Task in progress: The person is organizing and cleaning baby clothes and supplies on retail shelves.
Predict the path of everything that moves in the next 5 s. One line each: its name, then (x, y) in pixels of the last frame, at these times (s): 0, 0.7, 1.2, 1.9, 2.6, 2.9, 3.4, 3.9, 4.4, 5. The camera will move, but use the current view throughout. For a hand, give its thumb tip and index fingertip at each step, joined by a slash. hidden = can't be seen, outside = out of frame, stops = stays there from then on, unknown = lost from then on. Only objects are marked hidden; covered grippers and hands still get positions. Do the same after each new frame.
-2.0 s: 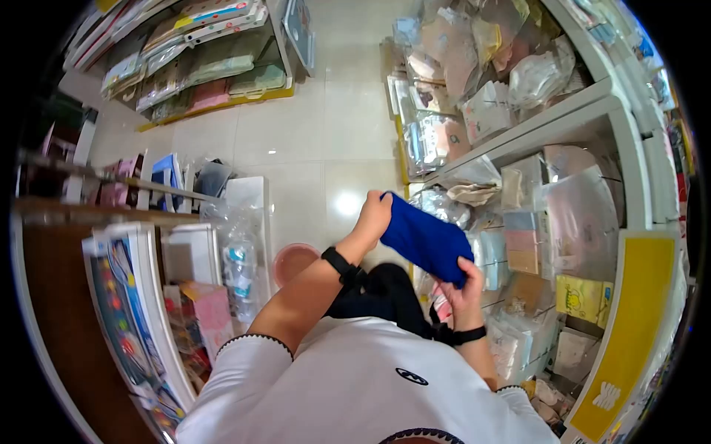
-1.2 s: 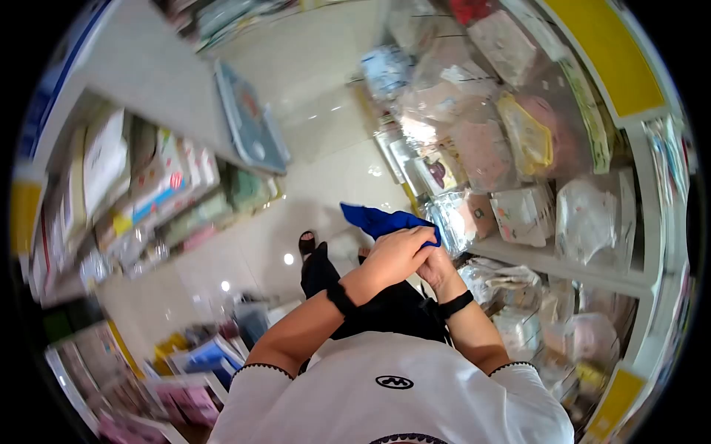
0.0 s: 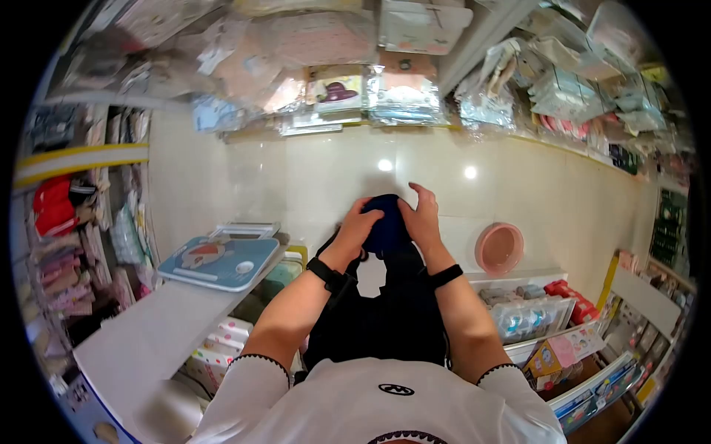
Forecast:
blue cleaning cloth: (386, 224) (422, 177) (430, 175) (420, 180) (418, 185) (416, 184) (415, 180) (410, 165) (418, 169) (428, 174)
yellow panda cloth pack: hidden hidden hidden hidden hidden (349, 108) (362, 126) (414, 166) (428, 165) (399, 157)
left hand: (382, 210)/(378, 201) (392, 141)/(390, 141) (398, 103)/(404, 105) (400, 127)/(399, 131) (358, 110)/(359, 111) (343, 97)/(347, 101) (362, 137)/(364, 131) (406, 178)/(410, 171) (408, 178)/(413, 171) (386, 161)/(387, 159)
right hand: (405, 194)/(410, 186) (427, 166)/(424, 166) (436, 167)/(433, 166) (429, 172)/(424, 172) (427, 178)/(423, 177) (424, 178)/(420, 176) (426, 174)/(421, 173) (407, 177)/(406, 169) (451, 174)/(442, 169) (437, 168)/(429, 163)

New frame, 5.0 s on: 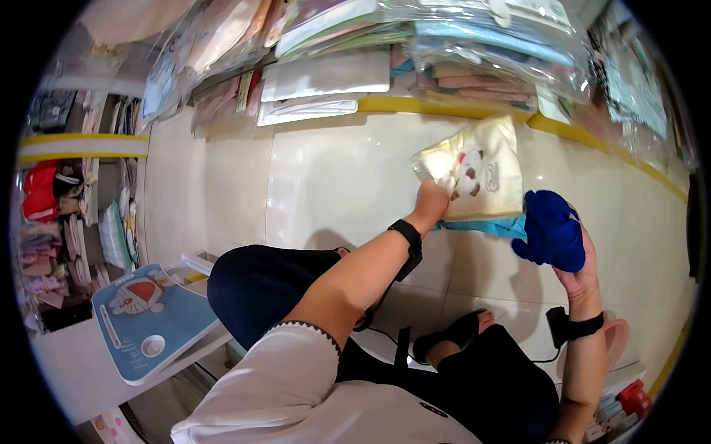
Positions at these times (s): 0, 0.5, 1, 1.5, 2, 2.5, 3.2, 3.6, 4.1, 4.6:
blue cleaning cloth: (551, 231) (494, 258) (503, 253) (501, 255) (500, 250) (513, 262) (592, 260) (598, 250) (595, 257) (535, 238)
yellow panda cloth pack: (474, 180) (491, 181) (484, 189) (481, 196) (480, 191) (498, 207) (585, 206) (608, 195) (588, 186) (518, 183)
flat white pouch: (325, 73) (325, 73) (325, 73) (308, 74) (333, 98) (370, 120) (444, 183) (448, 183) (462, 219) (457, 210)
left hand: (446, 184)/(450, 181) (447, 181)/(450, 176) (343, 89)/(349, 98) (326, 76)/(329, 76) (332, 113)/(356, 111) (388, 158)/(390, 151) (444, 237)/(445, 233) (443, 236)/(442, 234) (444, 257)/(440, 253) (309, 118)/(314, 108)
right hand: (574, 216)/(555, 201) (507, 220)/(493, 221) (518, 208)/(489, 218) (515, 212)/(489, 219) (515, 207)/(493, 212) (529, 224)/(513, 223) (609, 227)/(600, 236) (623, 230)/(608, 226) (619, 228)/(609, 212) (552, 206)/(536, 207)

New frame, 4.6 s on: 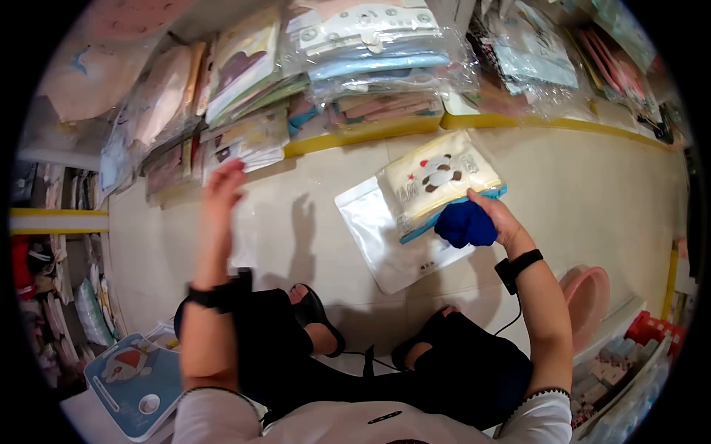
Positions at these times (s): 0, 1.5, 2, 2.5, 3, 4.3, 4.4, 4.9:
blue cleaning cloth: (465, 224) (420, 249) (433, 257) (444, 264) (437, 259) (446, 259) (456, 250) (349, 184)
yellow panda cloth pack: (442, 182) (365, 207) (376, 211) stops
bunch of printed bib packs: (244, 142) (235, 147) (213, 147) (243, 165) (265, 246) (267, 239) stops
pink cloth pack with teal header: hidden (295, 114) (295, 114) (295, 114) (295, 114) (322, 196) (347, 204) (385, 202)
left hand: (236, 172)/(240, 163) (230, 128)/(241, 129) (222, 102)/(227, 102) (231, 176)/(235, 169) (260, 271)/(268, 268) (276, 204)/(288, 197) (299, 207)/(308, 202) (357, 185)/(353, 162)
right hand: (472, 190)/(459, 196) (405, 224)/(405, 237) (421, 233)/(418, 245) (432, 239)/(430, 251) (424, 235)/(423, 246) (431, 234)/(429, 248) (441, 226)/(440, 239) (357, 182)/(353, 166)

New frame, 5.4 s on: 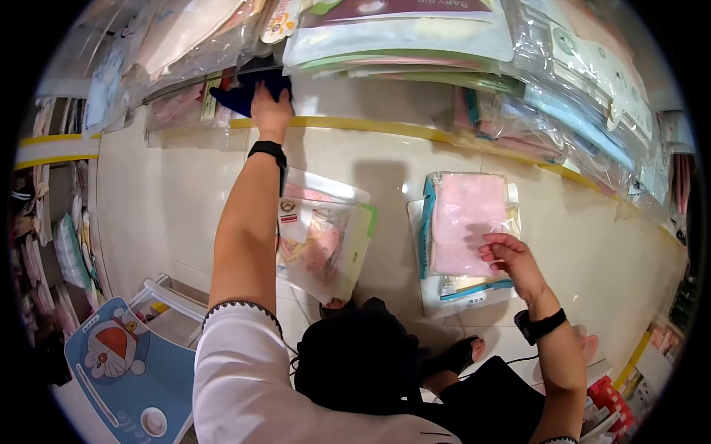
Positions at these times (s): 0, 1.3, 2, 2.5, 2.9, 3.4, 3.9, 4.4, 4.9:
blue cleaning cloth: (251, 92) (310, 62) (346, 34) (387, 63) (386, 61) (385, 60) (390, 62) (438, 118) (390, 148)
stack of pastel cloth packs: (517, 131) (517, 131) (517, 131) (517, 131) (517, 131) (517, 131) (524, 150) (516, 144) (515, 155)
left hand: (286, 90)/(262, 81) (302, 72)/(284, 39) (346, 27)/(351, 13) (406, 35)/(413, 28) (423, 68)/(424, 63) (422, 66)/(428, 58) (430, 69)/(439, 60) (480, 131)/(489, 126) (363, 129)/(381, 109)
right hand: (496, 245)/(486, 238) (519, 252)/(509, 246) (536, 273)/(526, 269) (542, 267)/(532, 264) (552, 270)/(543, 266) (518, 170)/(492, 164) (549, 148)/(537, 135) (545, 151)/(529, 137) (537, 161)/(523, 152)

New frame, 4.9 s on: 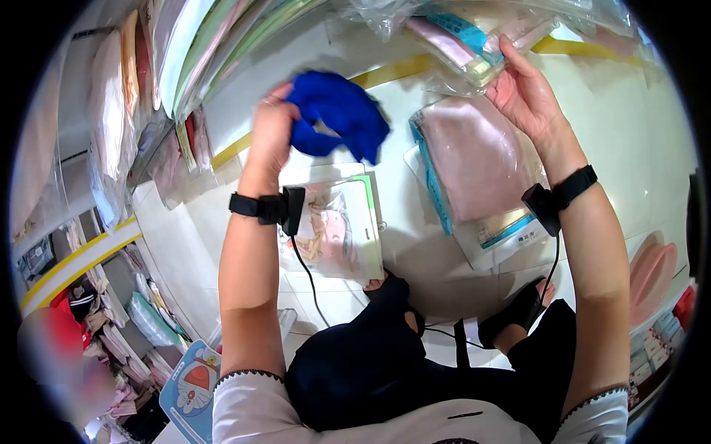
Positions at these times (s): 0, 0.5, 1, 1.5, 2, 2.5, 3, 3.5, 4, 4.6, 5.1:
blue cleaning cloth: (337, 114) (327, 65) (412, 178) (372, 154) (366, 141) (464, 180) (463, 138) (416, 190) (595, 208) (570, 108) (575, 115)
stack of pastel cloth packs: (472, 47) (473, 41) (472, 42) (429, 32) (448, 22) (448, 22) (448, 22) (448, 22) (448, 22) (433, 10) (307, 52)
left hand: (296, 113)/(307, 83) (368, 44)/(366, 26) (397, 171)/(421, 150) (350, 156)/(367, 123) (341, 125)/(366, 116) (350, 125)/(367, 125) (320, 124)/(346, 108) (363, 109)/(391, 104) (585, 221)/(598, 171) (359, 10)/(383, 15) (258, 79)/(276, 74)
right hand: (505, 40)/(483, 39) (513, 34)/(486, 30) (492, 46)/(470, 45) (421, 51)/(408, 45) (410, 122)/(405, 119) (477, 163)/(437, 140) (549, 122)/(510, 104) (461, 238)/(437, 214) (584, 232)/(597, 170) (575, 92)/(567, 75) (580, 102)/(571, 82)

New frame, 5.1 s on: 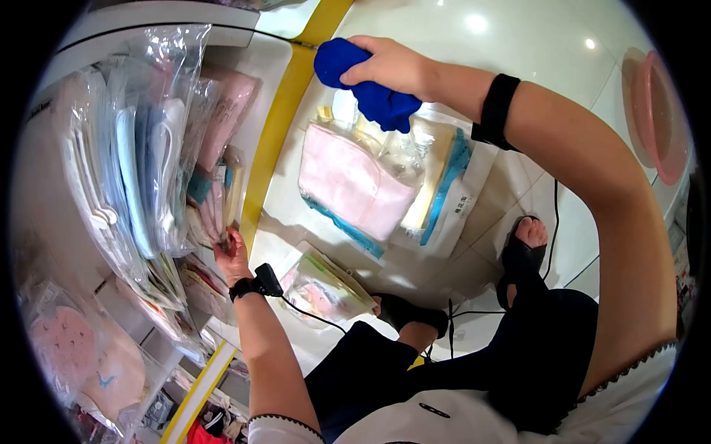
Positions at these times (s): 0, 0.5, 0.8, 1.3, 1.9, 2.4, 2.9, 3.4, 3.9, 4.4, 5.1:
blue cleaning cloth: (364, 84) (371, 94) (398, 109) (389, 111) (281, 137) (200, 75) (240, 63) (285, 24) (261, 44) (230, 142) (263, 116)
pink item in clear packet: (228, 111) (228, 111) (228, 113) (205, 192) (198, 216) hidden hidden hidden hidden hidden hidden
left hand: (209, 239)/(215, 227) (224, 217)/(230, 209) (208, 125)/(223, 113) (183, 226)/(187, 212) (277, 143)/(247, 119) (195, 74)/(171, 77) (234, 73)/(231, 53) (276, 54)/(267, 21) (263, 66)/(245, 46) (204, 122)/(199, 115) (225, 135)/(224, 126)
right hand: (342, 78)/(337, 55) (347, 83)/(336, 67) (379, 97)/(371, 80) (363, 101)/(369, 67) (289, 156)/(275, 119) (581, 249)/(573, 237) (581, 231)/(568, 215) (575, 231)/(562, 215) (553, 234)/(538, 225) (524, 206)/(508, 200) (513, 209)/(496, 203)

